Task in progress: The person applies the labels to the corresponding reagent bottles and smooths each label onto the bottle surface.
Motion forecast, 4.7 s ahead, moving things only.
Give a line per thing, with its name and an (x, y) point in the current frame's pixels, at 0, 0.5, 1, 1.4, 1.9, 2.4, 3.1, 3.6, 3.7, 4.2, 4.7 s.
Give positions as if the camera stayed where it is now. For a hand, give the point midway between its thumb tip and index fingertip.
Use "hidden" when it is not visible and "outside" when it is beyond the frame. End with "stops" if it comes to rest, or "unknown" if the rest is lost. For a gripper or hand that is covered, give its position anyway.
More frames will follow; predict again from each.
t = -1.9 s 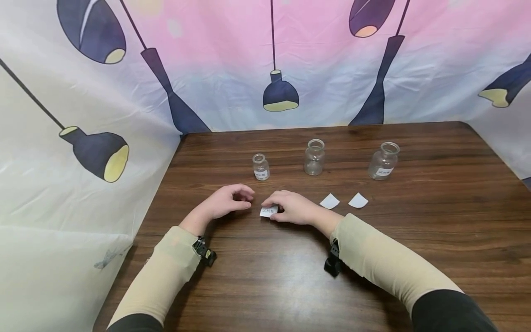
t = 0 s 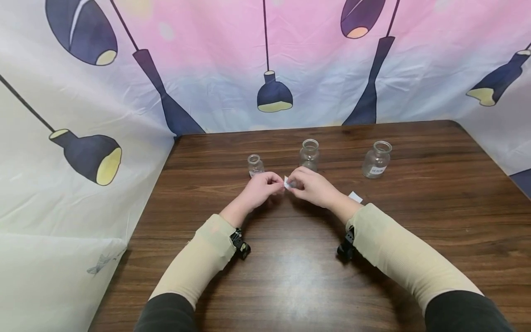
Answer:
white printed label: (288, 183) (289, 182) (289, 182) (290, 181) (297, 179) (309, 179) (313, 177) (309, 176) (309, 176) (306, 177) (304, 176)
white label backing paper: hidden hidden hidden hidden (291, 182) (292, 185) (299, 199) (303, 205) stops
left hand: (277, 186) (282, 185) (283, 184) (281, 184) (279, 185) (279, 188) (284, 195) (296, 183) (296, 182) (298, 179) (297, 175)
right hand: (283, 187) (283, 184) (285, 183) (289, 182) (300, 180) (311, 178) (317, 176) (311, 176) (309, 176) (303, 181) (301, 180)

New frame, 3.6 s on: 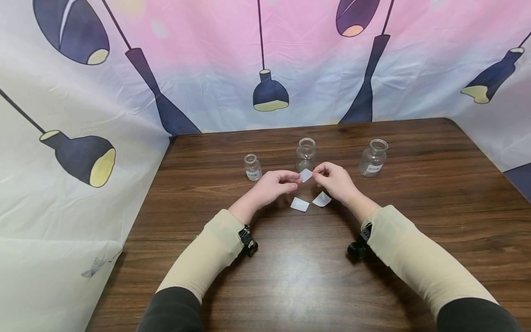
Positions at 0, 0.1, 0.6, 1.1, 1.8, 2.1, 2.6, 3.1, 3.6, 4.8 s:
left hand: (293, 182) (293, 181) (295, 179) (294, 174) (293, 176) (294, 174) (295, 173) (295, 170) stops

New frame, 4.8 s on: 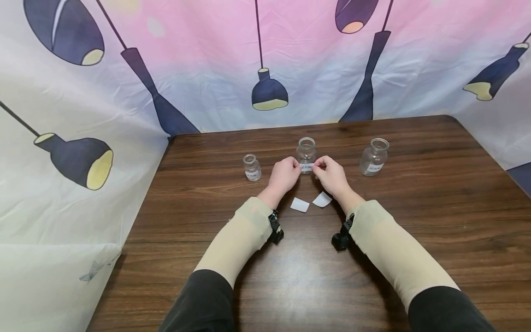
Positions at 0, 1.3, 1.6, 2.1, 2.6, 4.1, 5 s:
left hand: (292, 168) (294, 159) (293, 155) (295, 155) (294, 156) stops
right hand: (307, 166) (308, 155) (306, 154) (307, 156) (307, 156) stops

